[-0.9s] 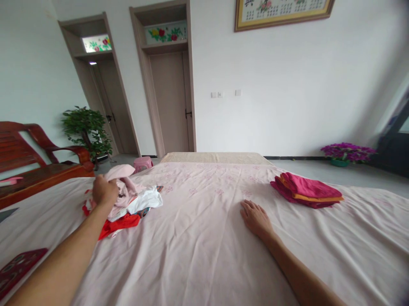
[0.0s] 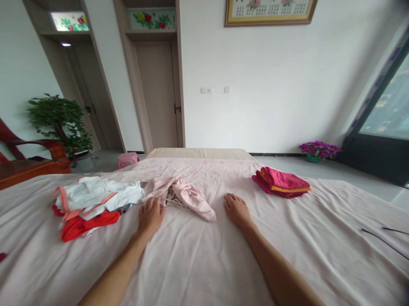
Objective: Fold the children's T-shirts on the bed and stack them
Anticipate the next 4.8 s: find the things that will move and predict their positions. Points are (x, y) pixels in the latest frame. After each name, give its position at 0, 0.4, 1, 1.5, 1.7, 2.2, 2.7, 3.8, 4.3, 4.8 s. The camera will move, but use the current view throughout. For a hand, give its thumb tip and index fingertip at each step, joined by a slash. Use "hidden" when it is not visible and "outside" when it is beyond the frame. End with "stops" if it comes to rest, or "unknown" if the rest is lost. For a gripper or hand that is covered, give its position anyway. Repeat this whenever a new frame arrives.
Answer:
pink T-shirt with black butterfly print: (178, 196) (178, 196) (178, 196) (178, 196) (178, 196) (178, 196) (182, 194) (189, 189) (185, 203) (168, 196)
left hand: (163, 207)/(160, 197) (162, 206)/(161, 198) (161, 206)/(161, 199) (161, 206)/(161, 199) (161, 206)/(161, 199) (162, 206)/(161, 199) (159, 207)/(159, 197) (157, 184)/(159, 185) (158, 198)/(154, 202) (125, 171)/(125, 169)
right hand: (227, 202)/(224, 197) (227, 203)/(225, 198) (228, 204)/(225, 199) (228, 204)/(224, 199) (226, 204)/(222, 200) (211, 213)/(207, 204) (224, 196)/(222, 199) (236, 192)/(236, 186) (237, 192)/(233, 191) (202, 198)/(200, 199)

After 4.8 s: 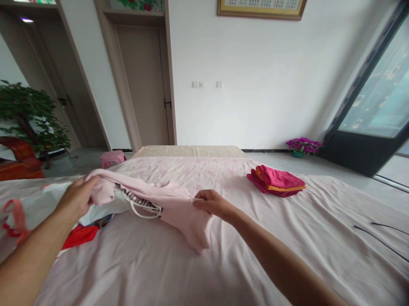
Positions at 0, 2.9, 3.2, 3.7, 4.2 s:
pink T-shirt with black butterfly print: (157, 204) (185, 209) stops
left hand: (102, 177)/(103, 174) (146, 190)/(145, 187) stops
right hand: (196, 206)/(195, 206) (201, 182)/(199, 184) (200, 182)/(198, 185) unknown

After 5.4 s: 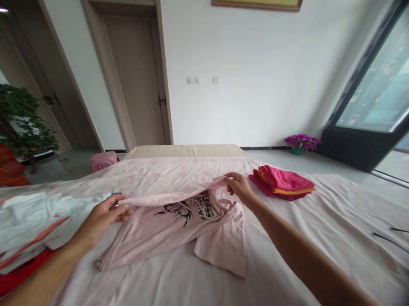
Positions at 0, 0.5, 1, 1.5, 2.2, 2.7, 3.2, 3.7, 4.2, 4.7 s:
left hand: (130, 206)/(128, 200) (147, 199)/(147, 190) (123, 257)/(141, 248) (105, 260)/(131, 241) (102, 260)/(125, 242) (105, 249)/(118, 244) (119, 279)/(130, 265) (92, 262)/(121, 244) (84, 283)/(109, 273) (177, 279)/(183, 269)
right hand: (225, 179)/(222, 180) (218, 184)/(214, 179) (228, 201)/(228, 202) (250, 214)/(247, 211) (255, 258)/(255, 259) (241, 244)/(241, 242) (233, 218)/(236, 224) (242, 230)/(239, 233) (244, 273)/(244, 278) (228, 194)/(230, 195)

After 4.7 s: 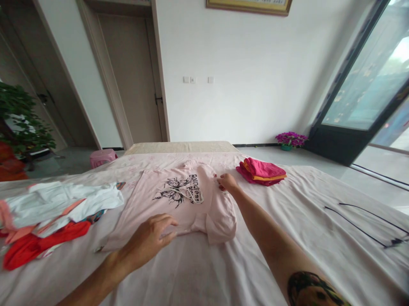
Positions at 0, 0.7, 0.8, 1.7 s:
left hand: (174, 232)/(179, 228) (232, 224)/(235, 226) (237, 227)/(240, 228) (161, 197)/(157, 188)
right hand: (216, 181)/(218, 182) (223, 171)/(223, 170) (225, 173)/(225, 172) (217, 183)/(220, 176)

